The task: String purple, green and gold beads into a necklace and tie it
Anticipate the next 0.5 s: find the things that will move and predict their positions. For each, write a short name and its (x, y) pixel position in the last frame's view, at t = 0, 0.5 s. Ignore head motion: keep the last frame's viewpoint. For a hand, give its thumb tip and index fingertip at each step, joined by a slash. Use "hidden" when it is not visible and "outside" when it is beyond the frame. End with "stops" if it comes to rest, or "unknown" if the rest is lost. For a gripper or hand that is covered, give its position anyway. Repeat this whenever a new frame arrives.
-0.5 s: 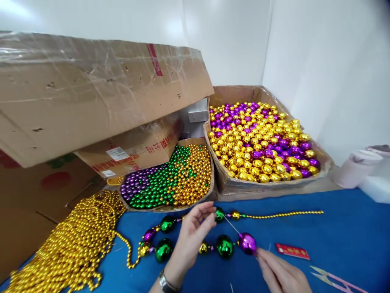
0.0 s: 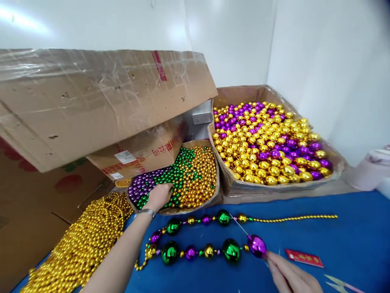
left hand: (174, 190)/(172, 189) (190, 196)/(192, 191)

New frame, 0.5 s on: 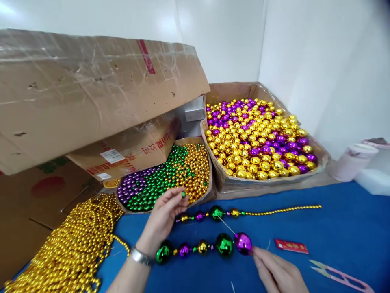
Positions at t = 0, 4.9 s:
small green bead: (183, 195) (229, 241)
left hand: (182, 195)/(184, 190) (198, 215)/(201, 205)

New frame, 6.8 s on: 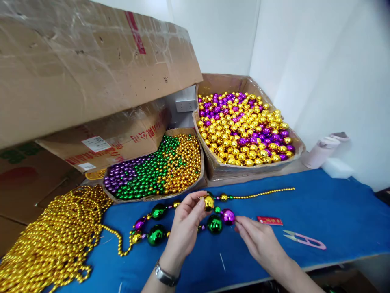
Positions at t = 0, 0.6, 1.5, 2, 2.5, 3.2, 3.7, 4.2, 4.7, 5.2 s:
long beading needle: (219, 210) (219, 210) (235, 227) (225, 219) (226, 216) (226, 203) (228, 202) (227, 204) (224, 205) (220, 204)
large purple bead: (228, 216) (229, 218) (242, 233) (235, 229) (233, 226) (237, 225) (239, 222) (238, 225) (237, 227) (232, 224)
small green bead: (218, 209) (219, 210) (237, 226) (226, 219) (226, 217) (231, 212) (232, 210) (232, 212) (230, 215) (225, 212)
large gold bead: (208, 203) (210, 204) (226, 220) (219, 212) (221, 208) (225, 201) (227, 200) (227, 202) (224, 204) (219, 201)
left hand: (203, 200)/(207, 194) (204, 200)/(209, 195) (230, 218)/(228, 208) (212, 206)/(216, 201) (215, 204)/(219, 198) (209, 205)/(212, 201) (223, 228)/(226, 216) (202, 225)/(208, 214) (154, 184)/(154, 182) (147, 175)/(144, 174)
right hand: (240, 225)/(233, 227) (242, 226)/(234, 227) (249, 244)/(244, 240) (246, 240)/(238, 237) (241, 238)/(237, 238) (244, 233)/(242, 216) (246, 230)/(243, 214) (246, 231)/(242, 216) (244, 233)/(240, 217) (240, 230)/(236, 216)

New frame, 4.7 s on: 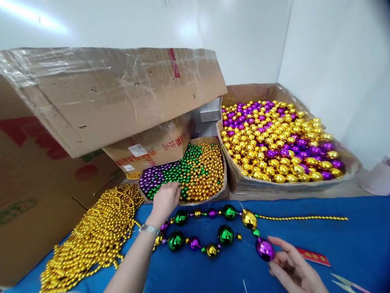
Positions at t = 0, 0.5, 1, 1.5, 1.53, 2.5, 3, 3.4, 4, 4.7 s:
long beading needle: (250, 221) (245, 219) (238, 221) (231, 223) (230, 224) (237, 231) (255, 210) (275, 229) (348, 198) (360, 193)
large purple bead: (265, 250) (259, 245) (253, 247) (246, 248) (246, 249) (250, 249) (242, 253) stops
small green bead: (257, 234) (251, 229) (244, 231) (237, 233) (236, 233) (243, 238) hidden hidden hidden (252, 255)
large gold bead: (249, 220) (244, 214) (236, 216) (229, 218) (229, 219) (238, 227) (250, 240) stops
small purple bead: hidden hidden hidden (195, 189) (199, 192) (232, 218) (238, 223) (246, 228) (262, 239) (262, 239)
left hand: (180, 188)/(180, 187) (174, 178)/(171, 177) (163, 180)/(161, 178) (193, 189)/(196, 186) (197, 191)/(199, 188) (231, 216)/(229, 217) (252, 198)/(251, 200) (282, 278)/(277, 236) (237, 245)/(239, 237) (215, 237)/(222, 221)
right hand: (275, 260)/(269, 239) (269, 254)/(264, 237) unknown

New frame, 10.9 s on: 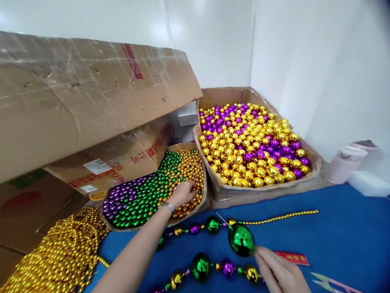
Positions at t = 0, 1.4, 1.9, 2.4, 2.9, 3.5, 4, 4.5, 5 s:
long beading needle: (226, 223) (249, 234) (250, 226) (250, 215) (244, 217) (246, 215) (241, 224) (235, 233) (230, 240)
extra-large green bead: (241, 240) (248, 234) (257, 253) stops
large gold bead: hidden hidden hidden hidden (220, 196) (238, 158) hidden hidden hidden
large purple bead: hidden hidden hidden hidden hidden hidden hidden (207, 209) (205, 219)
left hand: (198, 189)/(197, 188) (238, 225)/(238, 224) (250, 213)/(252, 217) (247, 180)/(241, 180) (220, 194)/(219, 188) (241, 160)/(245, 156) (253, 157)/(253, 153) (201, 206)/(207, 200) (199, 217)/(201, 211)
right hand: (258, 263)/(253, 262) (265, 243)/(259, 246) (259, 237)/(250, 237) (265, 235)/(254, 233) (267, 241)/(257, 240) (265, 240)/(255, 239) unknown

